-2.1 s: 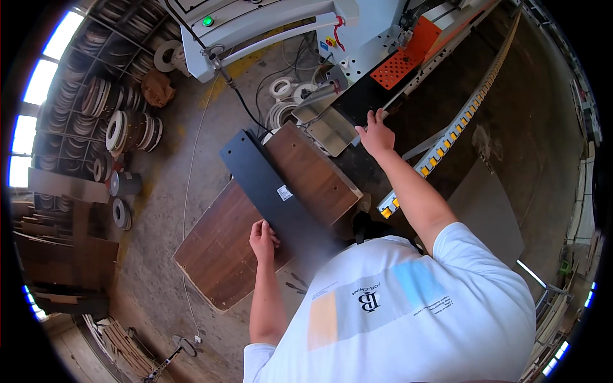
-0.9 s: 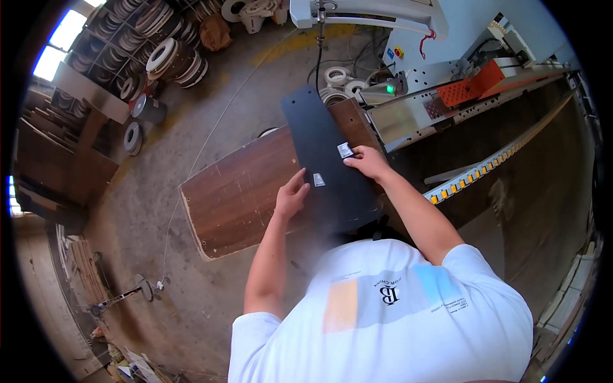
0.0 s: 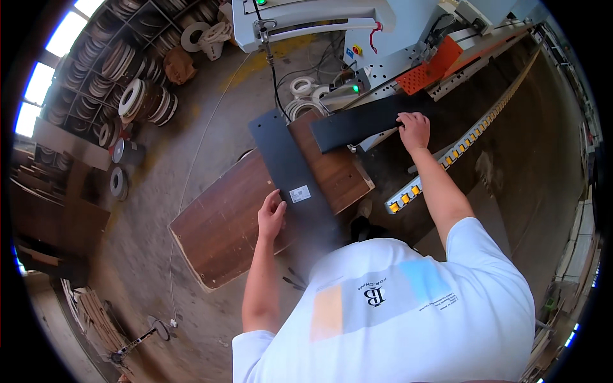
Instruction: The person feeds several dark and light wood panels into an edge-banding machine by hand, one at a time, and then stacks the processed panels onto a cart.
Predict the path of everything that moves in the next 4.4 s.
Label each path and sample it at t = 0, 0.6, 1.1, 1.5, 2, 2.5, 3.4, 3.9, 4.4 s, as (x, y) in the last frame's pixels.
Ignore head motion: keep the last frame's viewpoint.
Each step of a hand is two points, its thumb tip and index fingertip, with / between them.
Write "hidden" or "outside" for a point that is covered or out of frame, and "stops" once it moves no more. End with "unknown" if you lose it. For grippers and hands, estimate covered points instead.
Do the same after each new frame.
long dark wood panel: (369, 120) (373, 116) (374, 113) (375, 112) (377, 110) (378, 109) (403, 91) hidden hidden
long dark wood panel: (294, 187) (294, 187) (294, 187) (294, 187) (294, 187) (294, 187) (297, 181) (324, 151) (342, 138)
right hand: (402, 126)/(399, 119) (366, 139)/(378, 120) (363, 145)/(378, 121) unknown

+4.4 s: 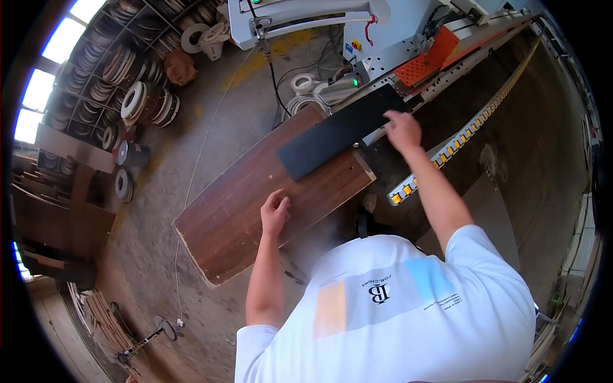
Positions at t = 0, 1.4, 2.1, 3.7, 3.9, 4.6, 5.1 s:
long dark wood panel: (342, 131) (366, 108) (368, 104) hidden hidden hidden hidden
left hand: (288, 198)/(285, 189) (397, 348)/(439, 380) (486, 333)/(517, 375) (397, 251)/(401, 249) (416, 266)/(419, 262) (428, 274)/(443, 266) (434, 273)/(451, 269)
right hand: (388, 125)/(386, 115) (360, 142)/(375, 115) (368, 134)/(381, 109) (396, 294)/(394, 296) (376, 318)/(372, 316) (337, 313)/(330, 312) (326, 312)/(320, 309)

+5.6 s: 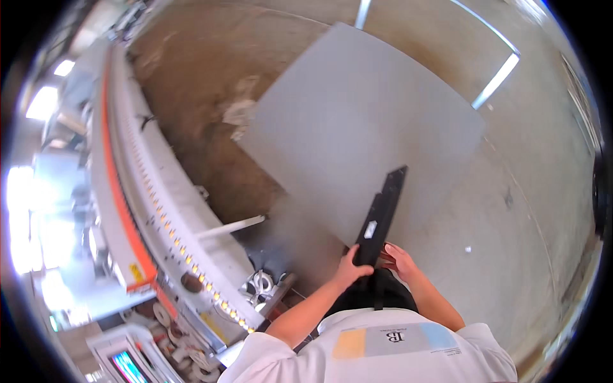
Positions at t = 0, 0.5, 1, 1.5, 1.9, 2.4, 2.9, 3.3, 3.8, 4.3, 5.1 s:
short dark wood panel: (372, 228) (294, 279) (207, 328) (193, 321) (184, 311) hidden hidden hidden hidden hidden hidden
long dark wood panel: (391, 191) (323, 210) (290, 228) (300, 210) (276, 191) (269, 165) (223, 270) (217, 295) (204, 311) (194, 325) (187, 322)
left hand: (370, 270)/(359, 244) (325, 310)/(294, 293) (244, 334)/(224, 334) (224, 326)/(210, 326) (210, 313)/(202, 312) (194, 295)/(188, 290) (234, 328)/(201, 313) (232, 340)/(206, 334) (239, 337)/(217, 334) (226, 329)/(215, 331) (219, 326)/(211, 325)
right hand: (388, 247)/(383, 248) (322, 262)/(320, 253) (279, 259)/(280, 245) (271, 246)/(272, 234) (249, 227)/(251, 216) (269, 229)/(266, 217) (218, 279)/(207, 285) (206, 264)/(183, 271) (240, 244)/(225, 231) (302, 246)/(297, 230) (319, 239)/(316, 226)

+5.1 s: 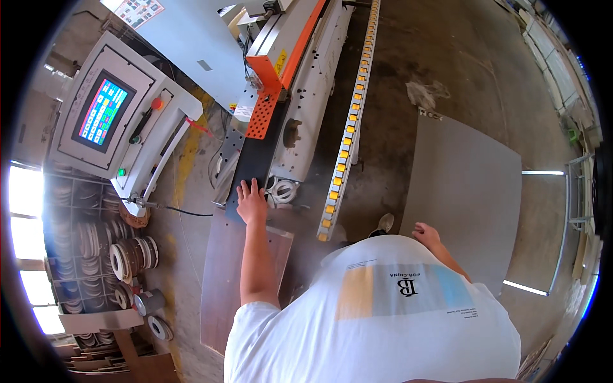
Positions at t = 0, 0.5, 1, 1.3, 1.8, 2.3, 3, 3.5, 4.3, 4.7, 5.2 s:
long dark wood panel: (257, 155) (256, 157) (256, 157) (259, 153) (258, 142) hidden hidden hidden hidden hidden hidden
grey-topped platform cart: (465, 201) (465, 201) (465, 201) (465, 201) (465, 201) (465, 201) (465, 201) (465, 201) (465, 201) (543, 249) (557, 233)
left hand: (262, 189)/(253, 179) (263, 183)/(255, 173) (263, 183)/(255, 173) (267, 177)/(259, 166) (292, 154)/(286, 141) (349, 225)/(353, 216) (404, 324)/(409, 317) (442, 304)/(442, 297) (526, 281)/(525, 274) (537, 274)/(533, 269) (550, 251)/(547, 247)
right hand: (414, 232)/(417, 223) (411, 228)/(413, 219) (409, 232)/(411, 226) (413, 230)/(415, 224) (411, 260)/(414, 255) (400, 295)/(403, 291) (379, 359)/(375, 355) (404, 367)/(401, 365) (469, 355)/(466, 355) (498, 342)/(496, 341) (535, 305)/(532, 305)

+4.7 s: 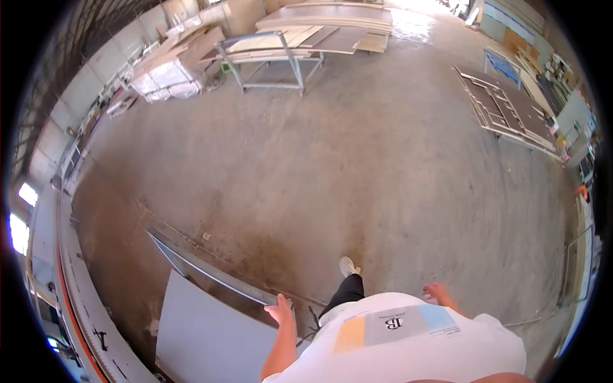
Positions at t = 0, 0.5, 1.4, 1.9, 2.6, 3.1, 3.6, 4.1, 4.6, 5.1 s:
grey-topped platform cart: (216, 330) (199, 281) (185, 195) (178, 168) (182, 151) (178, 132) (182, 112) (187, 100) (190, 100) (185, 90)
metal cart with brown boards: (278, 50) (278, 50) (278, 50) (278, 50) (263, 56) (258, 47) (248, 58) (235, 54) (230, 60) (229, 59)
left hand: (280, 295)/(273, 300) (253, 253)/(248, 261) (219, 181)/(218, 192) (203, 151)/(198, 162) (195, 137)/(187, 148) (185, 123)/(178, 132) (184, 106)/(179, 115) (182, 95)/(178, 104) (176, 94)/(176, 101) (182, 88)/(180, 91)
right hand: (423, 290)/(422, 290) (381, 207)/(382, 210) (303, 112)/(307, 114) (258, 79)/(260, 80) (236, 48)/(242, 46) (241, 47)/(247, 44) (255, 47)/(258, 44) (234, 51)/(235, 49) (242, 49)/(242, 48) (247, 48)/(246, 47)

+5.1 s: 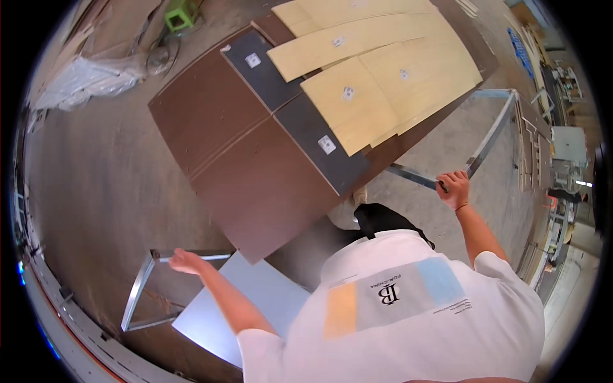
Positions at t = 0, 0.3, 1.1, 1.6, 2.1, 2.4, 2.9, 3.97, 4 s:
grey-topped platform cart: (239, 306) (206, 294) stops
metal cart with brown boards: (321, 124) (340, 111) (369, 97) stops
stack of light wood panels: (383, 67) (383, 67) (388, 66) (384, 67) (384, 67) (385, 66) (382, 57) (348, 92) (346, 93)
narrow light wood panel: (350, 41) (350, 41) (350, 41) (342, 40) (370, 34) (376, 32) (370, 30) (321, 72) (320, 73)
left hand: (177, 249)/(177, 255) (289, 179)/(279, 173) (360, 140)/(349, 126) (280, 89)/(263, 84) (322, 74)/(310, 64) (333, 99)/(319, 101) (327, 111)/(324, 114) (223, 205)/(226, 210) (224, 204)/(226, 209)
right hand: (441, 181)/(441, 179) (443, 185)/(443, 184) (427, 134)/(425, 127) (414, 129)/(413, 135) (417, 119)/(408, 123) (423, 120)/(408, 126) (439, 118)/(421, 123) (448, 92)/(450, 99) (449, 93)/(451, 101)

